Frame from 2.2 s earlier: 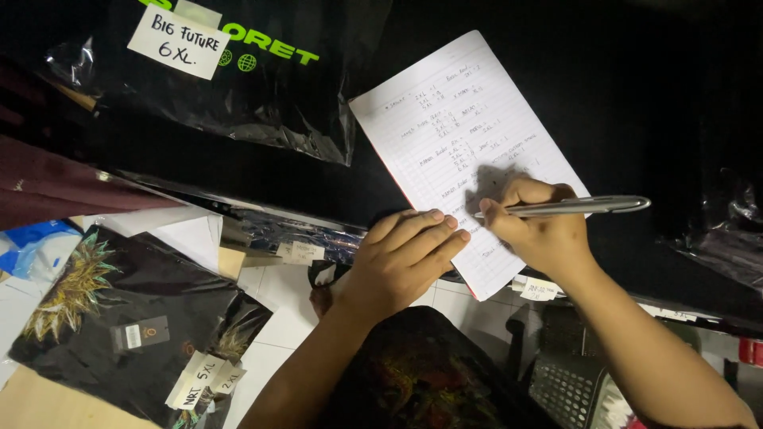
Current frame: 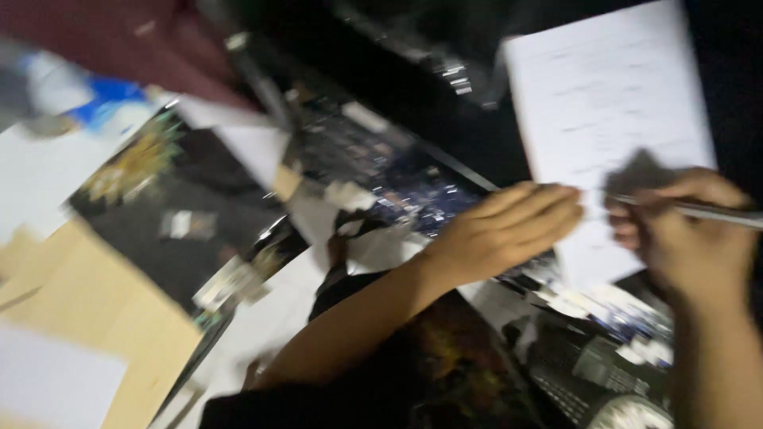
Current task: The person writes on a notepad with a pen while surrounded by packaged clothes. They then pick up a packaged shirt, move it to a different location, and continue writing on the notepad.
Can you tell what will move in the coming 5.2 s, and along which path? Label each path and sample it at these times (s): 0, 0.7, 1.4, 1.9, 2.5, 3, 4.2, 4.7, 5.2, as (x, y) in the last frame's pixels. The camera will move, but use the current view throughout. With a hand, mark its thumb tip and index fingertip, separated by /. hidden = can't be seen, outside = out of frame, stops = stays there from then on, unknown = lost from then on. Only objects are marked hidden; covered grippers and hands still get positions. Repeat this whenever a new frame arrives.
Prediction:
silver pen: (697, 211) (707, 233) (723, 235) (711, 234) (713, 239) outside (715, 233) outside outside
left hand: (549, 228)/(582, 213) (561, 226)/(592, 214) (563, 227)/(590, 213) (560, 227)/(589, 213) (561, 227)/(590, 213) (561, 228)/(590, 217) (568, 232)/(595, 220) (571, 219)/(592, 220) (565, 215)/(594, 220)
right hand: (641, 189)/(655, 195) (608, 198)/(626, 222) (618, 192)/(636, 223) (615, 194)/(636, 227) (616, 194)/(638, 227) (686, 190)/(696, 223) (620, 191)/(638, 223) (728, 194)/(753, 209) (665, 193)/(682, 228)

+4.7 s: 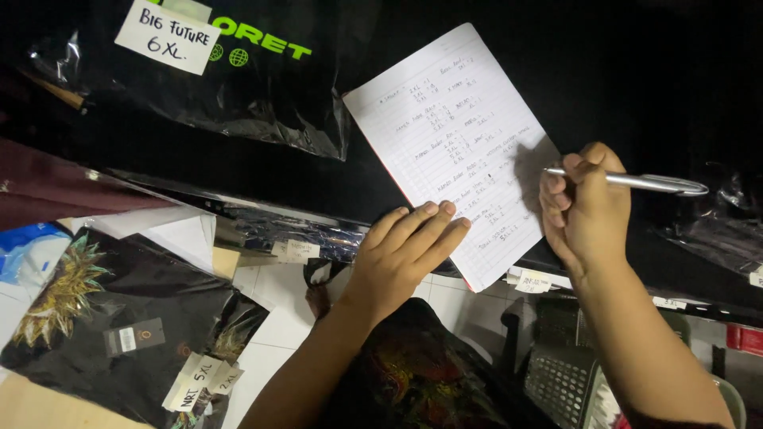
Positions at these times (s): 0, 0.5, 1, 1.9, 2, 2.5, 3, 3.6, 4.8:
silver pen: (627, 180) (599, 199) (566, 208) (562, 208) (563, 208) (566, 207) (567, 209) (569, 207) (585, 197)
left hand: (450, 229)/(463, 226) (444, 227)/(465, 225) (451, 235)/(465, 221) (452, 238)/(464, 220) (451, 238)/(464, 220) (452, 236)/(465, 220) (451, 237)/(465, 221) (451, 237)/(463, 221) (438, 257)/(462, 228)
right hand: (566, 166)/(586, 175) (513, 183)/(536, 209) (486, 198)/(504, 214) (480, 197)/(507, 220) (482, 197)/(507, 219) (489, 195)/(510, 215) (489, 194)/(511, 214) (490, 191)/(513, 211) (501, 178)/(521, 205)

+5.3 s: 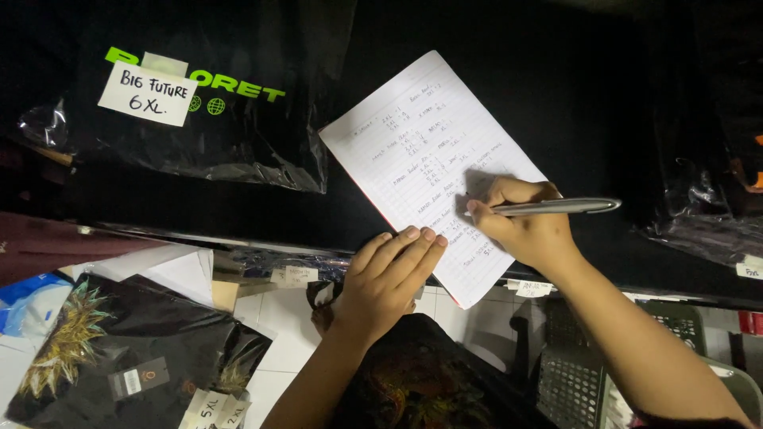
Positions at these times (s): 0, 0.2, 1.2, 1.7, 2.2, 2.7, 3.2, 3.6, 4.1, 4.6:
silver pen: (544, 209) (542, 212) (549, 209) (545, 210) (552, 207) (556, 205) (565, 244) (540, 298) (538, 313) (534, 344)
white lined notepad with red cover: (441, 176) (440, 177) (441, 177) (439, 177) (441, 177) (441, 179) (442, 182) (467, 203) (468, 202) (456, 243)
left hand: (416, 276)/(442, 246) (415, 274)/(443, 246) (420, 263)/(446, 245) (420, 262)/(446, 245) (419, 266)/(446, 245) (421, 264)/(446, 244) (449, 289)/(442, 249) (424, 315)/(419, 251) (435, 311)/(409, 283) (423, 360)/(391, 308)
right hand: (469, 201)/(497, 224) (462, 202)/(493, 224) (469, 208)/(497, 226) (468, 207)/(495, 227) (472, 204)/(501, 225) (469, 202)/(492, 222) (513, 207)/(525, 207) (510, 284)/(523, 258) (516, 282)/(522, 281) (508, 309)/(522, 316)

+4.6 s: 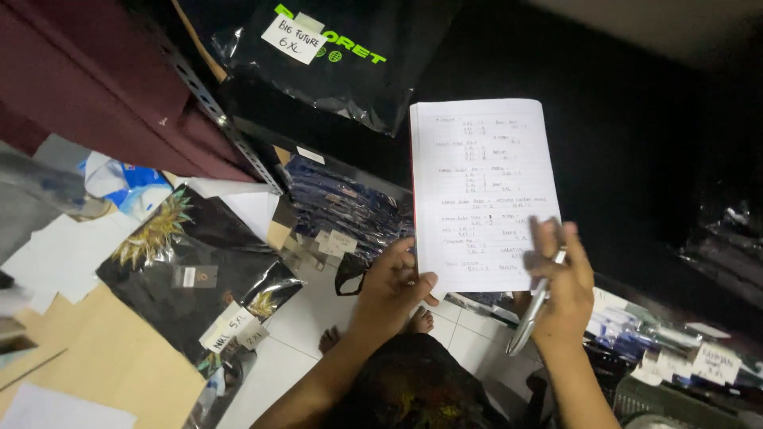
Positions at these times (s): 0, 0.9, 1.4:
silver pen: (535, 303) outside (409, 376)
white lined notepad with red cover: (486, 195) (355, 291) (337, 322)
left hand: (433, 279)/(417, 241) (322, 315)/(343, 297) (278, 312)/(314, 299)
right hand: (518, 267)/(530, 277) outside/(315, 426) (383, 331)/(414, 339)

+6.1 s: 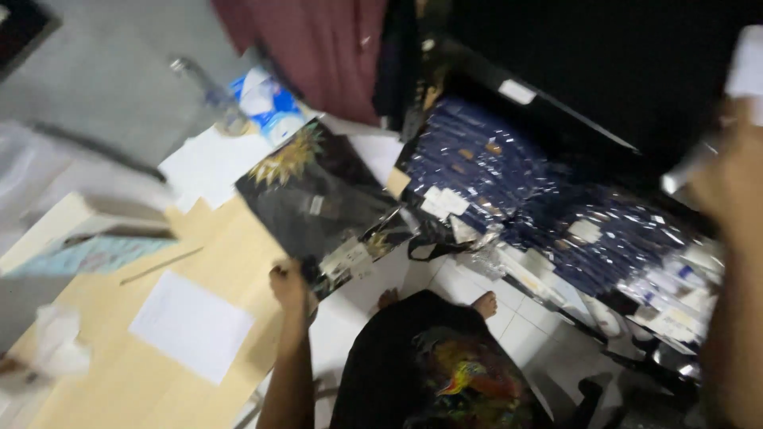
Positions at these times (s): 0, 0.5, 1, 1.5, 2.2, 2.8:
silver pen: (691, 167) (585, 95) (596, 63) (608, 57) stops
white lined notepad with red cover: (746, 66) outside outside hidden hidden hidden
stack of packaged black shirts with pineapple print: (320, 205) (323, 209) (327, 203) (330, 209) (321, 211) (341, 221)
left hand: (295, 261)/(284, 268) (314, 247)/(296, 245) (302, 230)/(312, 226) (319, 247)/(318, 237) (291, 238)/(299, 238) (297, 235)/(281, 228)
right hand: (685, 148)/(710, 114) (644, 98)/(678, 60) (643, 96)/(682, 66) (641, 81)/(665, 63) (379, 212)/(384, 197) (371, 209)/(387, 212)

